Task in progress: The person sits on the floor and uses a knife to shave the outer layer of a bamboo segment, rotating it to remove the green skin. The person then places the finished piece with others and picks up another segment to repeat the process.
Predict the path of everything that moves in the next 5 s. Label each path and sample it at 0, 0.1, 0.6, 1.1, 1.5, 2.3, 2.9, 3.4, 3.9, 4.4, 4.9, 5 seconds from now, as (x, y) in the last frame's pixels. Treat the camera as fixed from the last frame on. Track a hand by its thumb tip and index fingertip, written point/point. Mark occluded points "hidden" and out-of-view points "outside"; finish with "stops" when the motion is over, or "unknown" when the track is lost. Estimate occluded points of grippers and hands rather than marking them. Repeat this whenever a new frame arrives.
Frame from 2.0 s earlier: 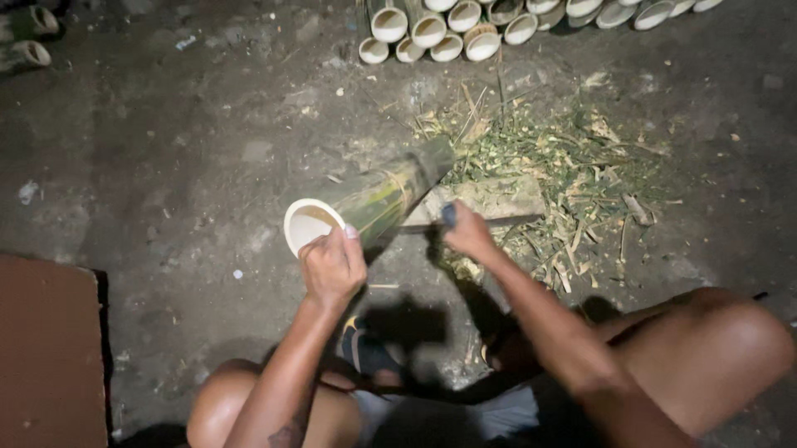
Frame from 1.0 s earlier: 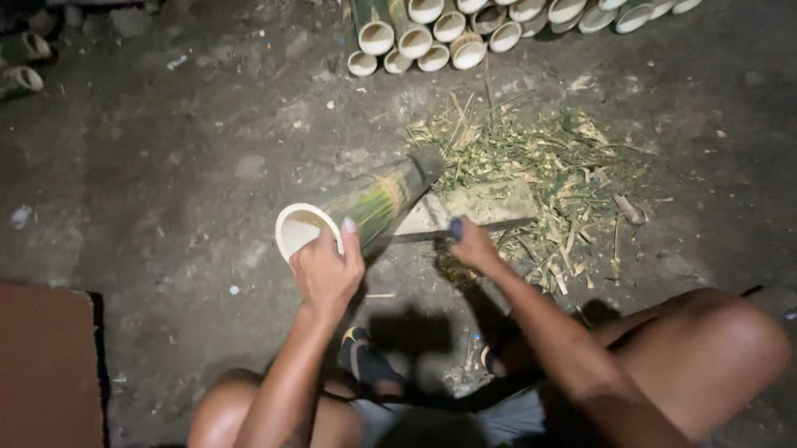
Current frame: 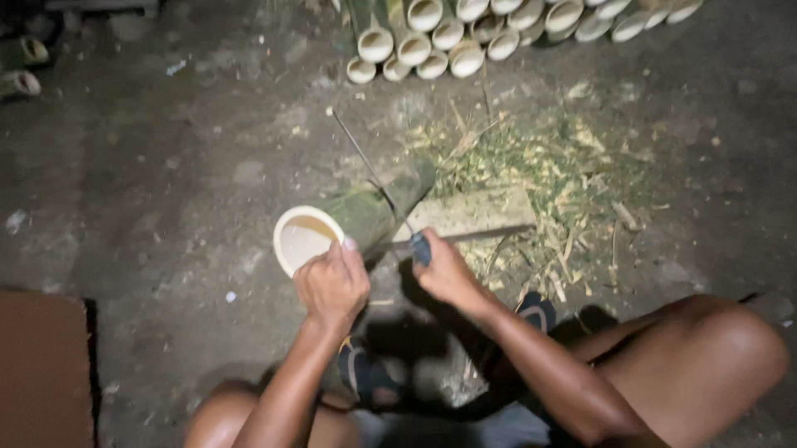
long knife with blue handle: (380, 187) (383, 217) (392, 251) (355, 250) (386, 269) (379, 208) (403, 258) (372, 245) (418, 253) (431, 228) (442, 158) (443, 149)
wide shaved bamboo segment: (361, 214) (356, 208) (350, 218) (356, 224) (353, 222) (359, 229) (365, 221) (371, 224) (367, 235) (376, 238) (364, 114) (364, 102)
left hand: (348, 239)/(345, 252) (345, 238)/(344, 252) (339, 245)/(340, 258) (334, 243)/(338, 256) (345, 249)/(344, 264) (356, 262)/(349, 279) (367, 269)/(355, 285) (365, 270)/(355, 285) (367, 280)/(351, 280) (357, 256)/(356, 259) (352, 181)/(339, 179) (359, 174)/(348, 175)
right hand: (413, 260)/(413, 233) (410, 278)/(409, 254) (412, 291)/(407, 271) (403, 300)/(401, 271) (409, 300)/(409, 284) (409, 283)/(411, 260) (423, 299)/(425, 286) (418, 300)/(417, 281) (434, 289)/(438, 275) (427, 261)/(443, 247) (454, 188)/(463, 186) (455, 168)/(466, 165)

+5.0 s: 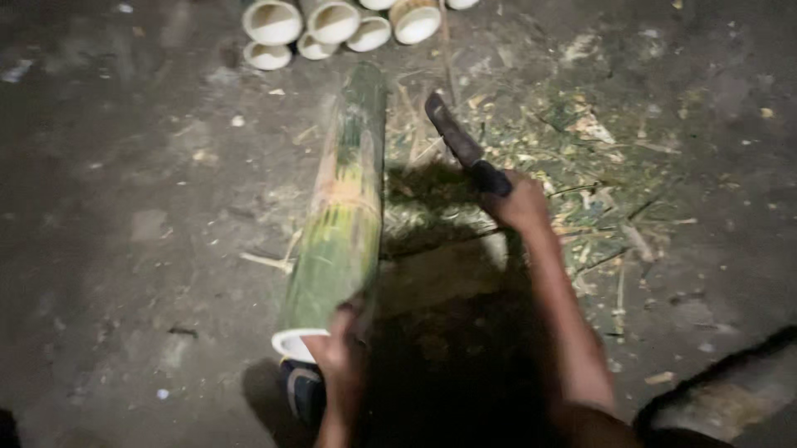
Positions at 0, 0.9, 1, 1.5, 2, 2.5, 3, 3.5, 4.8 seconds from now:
long knife with blue handle: (463, 143) (575, 41) stops
wide shaved bamboo segment: (342, 205) outside outside outside outside hidden hidden hidden hidden
left hand: (358, 301)/(343, 285) outside outside outside outside outside outside outside outside
right hand: (484, 194)/(499, 183) outside outside outside outside outside outside outside outside

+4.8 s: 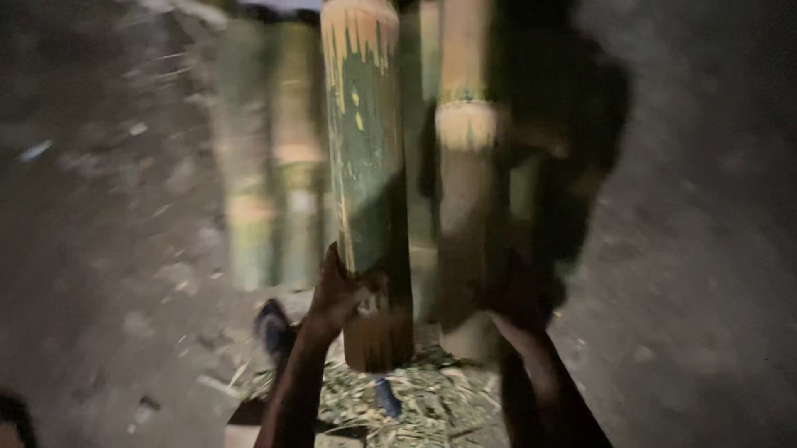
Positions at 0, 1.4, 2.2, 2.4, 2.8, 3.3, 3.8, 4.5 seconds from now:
dark green bamboo segment with shaved ends: (367, 174) (259, 153) hidden hidden hidden (296, 131) stops
bamboo segment with shaved middle node: (471, 168) (338, 155) (282, 209) stops
bamboo segment with tan shaved band: hidden hidden (565, 165) (572, 164) (593, 170) (538, 195) (421, 136) (429, 140)
left hand: (376, 284)/(357, 239) (338, 205)/(288, 190) (599, 236)/(578, 206) (603, 230)/(582, 201) (593, 227)/(573, 196) (554, 242)/(533, 200) (409, 190)/(399, 171) (407, 197)/(377, 171)
right hand: (479, 279)/(496, 247) (354, 243)/(387, 214) (565, 220)/(597, 213) (564, 218)/(592, 212) (592, 229)/(617, 226) (554, 264)/(568, 255) (417, 183)/(431, 175) (423, 189)/(436, 186)

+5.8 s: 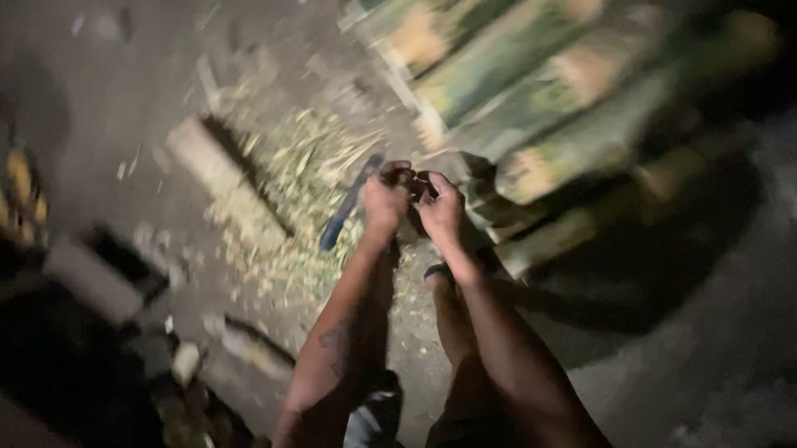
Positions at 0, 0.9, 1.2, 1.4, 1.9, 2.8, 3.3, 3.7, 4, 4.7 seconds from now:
unshaved green bamboo segment: hidden hidden hidden hidden hidden outside outside outside outside (339, 384)
left hand: (406, 174)/(406, 166) (236, 191)/(236, 187) (227, 178)/(229, 179) (258, 189)/(264, 189) (335, 238)/(339, 239) (389, 355)/(398, 351) (416, 433)/(429, 434) outside outside/(445, 446) (396, 289)/(400, 294)
right hand: (423, 187)/(422, 176) (256, 200)/(251, 194) (252, 186)/(248, 179) (276, 202)/(275, 190) (345, 256)/(351, 251) (390, 357)/(393, 352) outside outside outside (375, 401)/(389, 386)

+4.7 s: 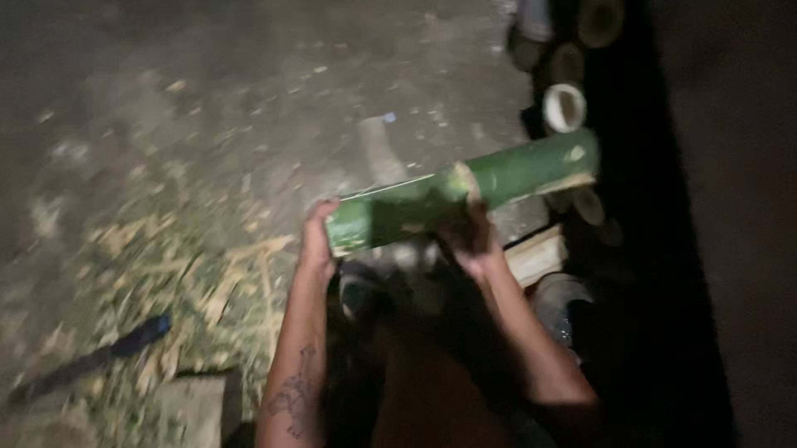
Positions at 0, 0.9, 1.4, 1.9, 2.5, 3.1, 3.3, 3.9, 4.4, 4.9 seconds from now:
long knife with blue handle: (93, 358) (93, 358) (107, 287) (114, 258) outside outside outside outside outside outside
unshaved green bamboo segment: (461, 193) (61, 443) outside outside outside outside outside outside outside outside
left hand: (328, 203)/(338, 204) outside outside outside outside outside outside outside outside outside
right hand: (475, 195)/(454, 193) (141, 298)/(144, 321) (176, 258)/(195, 256) (211, 245)/(196, 221) (205, 371)/(200, 347) (210, 429)/(212, 402) (217, 435)/(219, 408) (230, 444)/(230, 421) (232, 446)/(222, 406) outside/(227, 440)

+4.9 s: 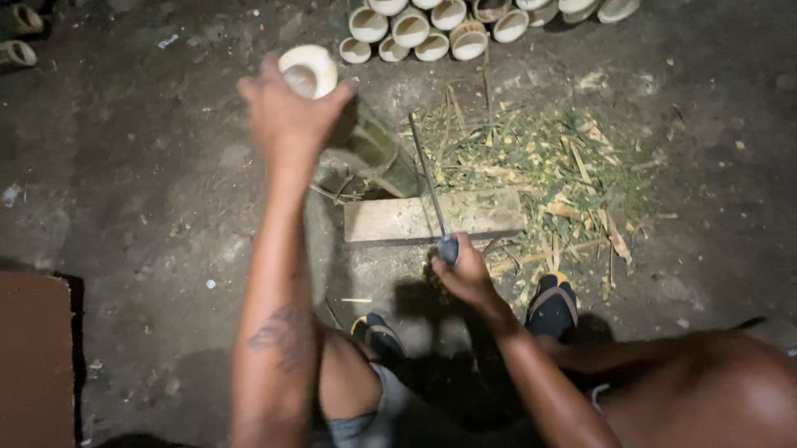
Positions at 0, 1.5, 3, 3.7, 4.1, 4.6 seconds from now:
long knife with blue handle: (430, 184) (432, 171) (391, 105) (416, 74) (415, 66) (408, 68)
unshaved green bamboo segment: (355, 131) (387, 101) (348, 125) (373, 141) (368, 139) (360, 140)
left hand: (348, 97)/(270, 58) (406, 82)/(343, 17) (365, 127)/(310, 62) (372, 137)/(320, 94) stops
right hand: (435, 260)/(445, 242) (435, 243)/(449, 228) (423, 206)/(436, 185) (421, 185)/(431, 169) (427, 174)/(440, 161) (421, 178)/(434, 163)

